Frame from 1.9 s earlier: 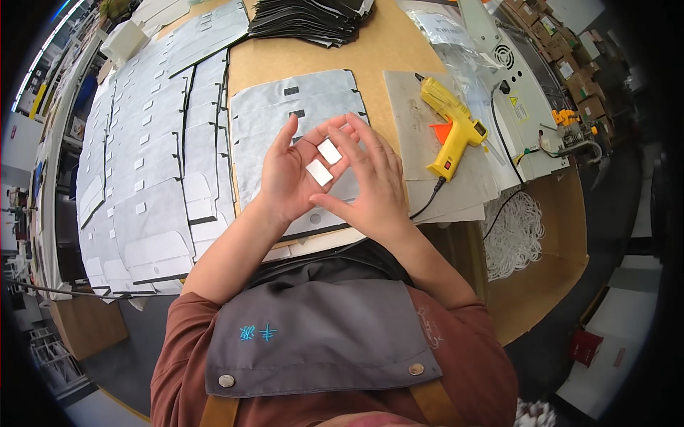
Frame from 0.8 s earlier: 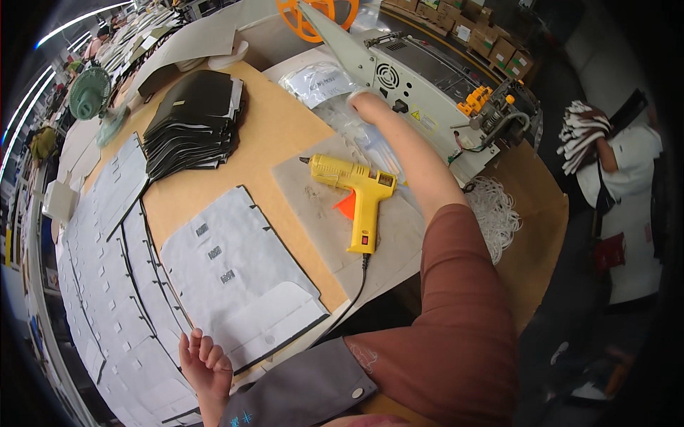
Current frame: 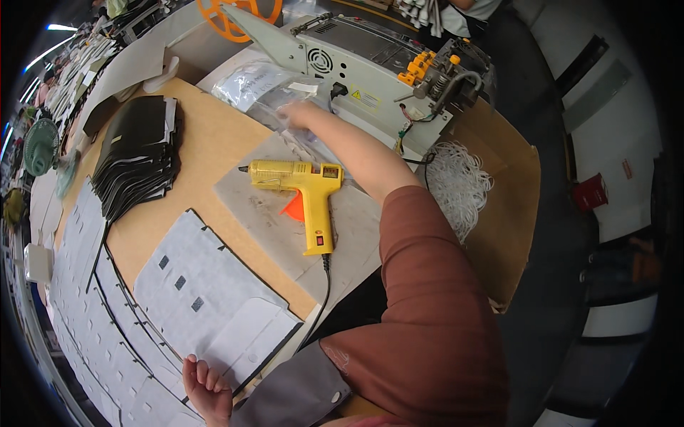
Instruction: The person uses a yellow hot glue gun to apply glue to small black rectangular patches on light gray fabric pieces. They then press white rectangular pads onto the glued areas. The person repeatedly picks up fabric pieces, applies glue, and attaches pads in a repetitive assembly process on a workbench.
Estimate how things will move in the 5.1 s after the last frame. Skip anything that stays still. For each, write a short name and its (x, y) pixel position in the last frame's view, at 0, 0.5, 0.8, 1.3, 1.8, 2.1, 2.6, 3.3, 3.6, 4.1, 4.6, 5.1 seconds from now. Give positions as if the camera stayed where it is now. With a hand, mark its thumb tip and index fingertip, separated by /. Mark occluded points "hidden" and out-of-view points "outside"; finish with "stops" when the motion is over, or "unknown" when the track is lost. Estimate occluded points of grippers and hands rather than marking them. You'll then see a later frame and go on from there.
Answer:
yellow hot glue gun: (308, 186) (308, 186) (308, 186) (308, 186) (308, 186) (308, 186) (308, 186) (309, 173) (314, 171) (385, 84) (401, 68) (286, 124)
bunch of small white pads: (303, 88) (303, 88) (309, 86) (244, 337) (238, 350) (241, 354) hidden hidden hidden hidden hidden hidden
left hand: (183, 359)/(190, 357) (187, 362)/(193, 362) (188, 361)/(196, 360) (195, 313)/(234, 289) (211, 320)/(240, 308) (215, 320)/(241, 314) (210, 318)/(237, 325) (266, 306)/(274, 305) (306, 280)/(304, 248) (311, 268)/(305, 234) (282, 410)/(295, 405) outside
right hand: (288, 125)/(281, 118) (289, 95)/(288, 96) (316, 102)/(310, 98) (262, 314)/(243, 306) (242, 344)/(220, 326) (247, 348)/(230, 338) (249, 354)/(232, 353) (304, 214)/(336, 195) (311, 205)/(335, 187) (384, 165)/(380, 140) (421, 125)/(352, 71) (309, 218)/(260, 162)

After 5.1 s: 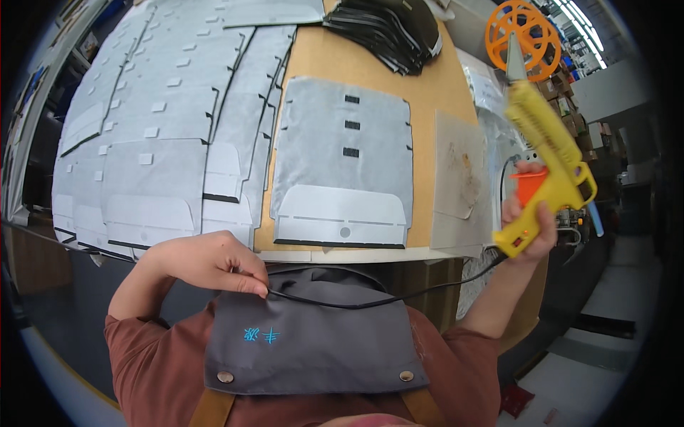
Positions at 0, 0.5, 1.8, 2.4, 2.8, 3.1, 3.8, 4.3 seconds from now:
yellow hot glue gun: (556, 171) (424, 186) (412, 186) (412, 184) (410, 181) (417, 183) (417, 183) (412, 189)
left hand: (262, 296)/(264, 293) (316, 202)/(331, 184) unknown
right hand: (546, 209)/(533, 165) (419, 232)/(416, 192) (413, 237)/(409, 199) (413, 234)/(410, 199) (412, 230)/(408, 198) (417, 226)/(415, 202) (417, 231)/(414, 201) (413, 234)/(410, 203)

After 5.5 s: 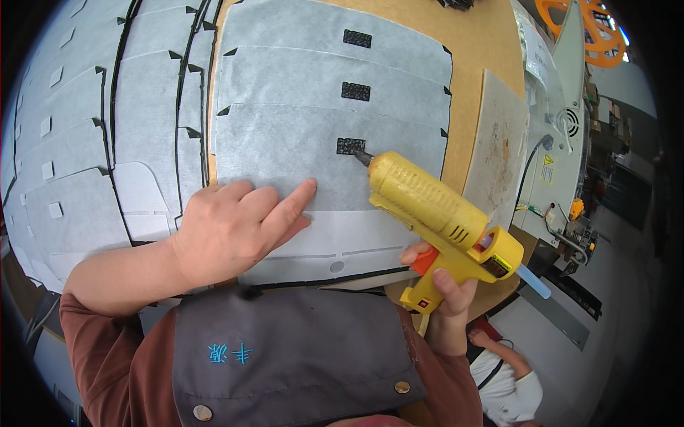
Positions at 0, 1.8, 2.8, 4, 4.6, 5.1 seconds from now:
yellow hot glue gun: (453, 230) (454, 225) (450, 227) (504, 181) stops
bunch of small white pads: hidden hidden hidden (287, 271) (320, 268) (307, 272)
right hand: (431, 275)/(435, 224) (428, 268)/(440, 218) (433, 269)/(432, 217) (483, 206)/(481, 209) (345, 275)/(357, 263) (326, 269)/(324, 255)

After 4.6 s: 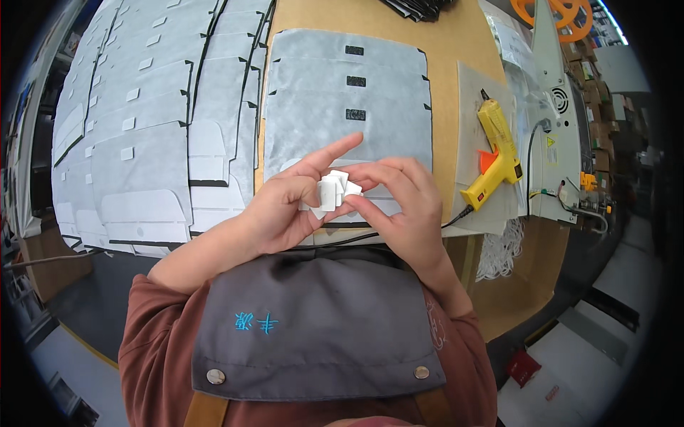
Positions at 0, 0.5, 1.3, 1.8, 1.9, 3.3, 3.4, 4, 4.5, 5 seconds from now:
bunch of small white pads: (333, 192) (324, 196) (355, 239) hidden hidden hidden hidden hidden hidden hidden
white rectangular pad: hidden hidden (425, 255) (444, 275) (445, 272) (355, 114) stops
left hand: (313, 205)/(353, 142) (310, 201)/(355, 143) (386, 222)/(395, 237) (430, 274)/(419, 276) (430, 274)/(420, 274) (319, 141)/(341, 120) (320, 140)/(345, 121) (316, 140)/(348, 122) (317, 142)/(347, 122) (327, 140)/(341, 120)
right hand: (353, 199)/(359, 176) (340, 201)/(336, 174) (430, 258)/(435, 250) (447, 272)/(455, 258) (434, 272)/(440, 262) (366, 119)/(373, 127) (367, 120)/(373, 126) (366, 152)/(362, 126) (359, 152)/(361, 121) (481, 170)/(500, 182)

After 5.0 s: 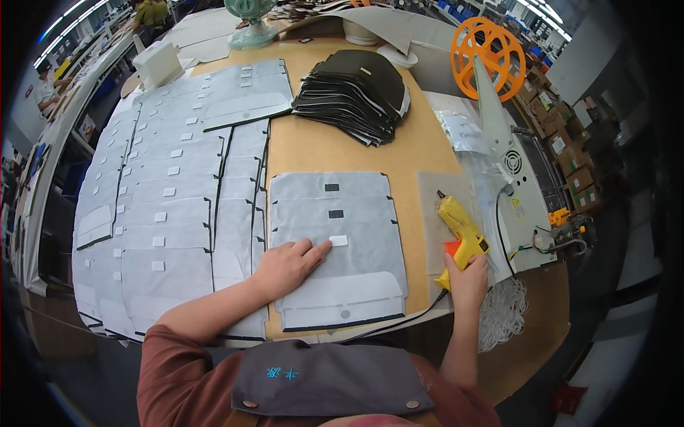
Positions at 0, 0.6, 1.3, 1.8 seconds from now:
yellow hot glue gun: (465, 235) (486, 230) (593, 156) (432, 197)
left hand: (320, 261)/(329, 244) (363, 322)/(368, 313) (308, 339)/(314, 334) (312, 251)/(316, 237)
right hand: (452, 255)/(472, 258) (469, 254)/(475, 245) (587, 179)/(578, 145) (435, 233)/(426, 205)

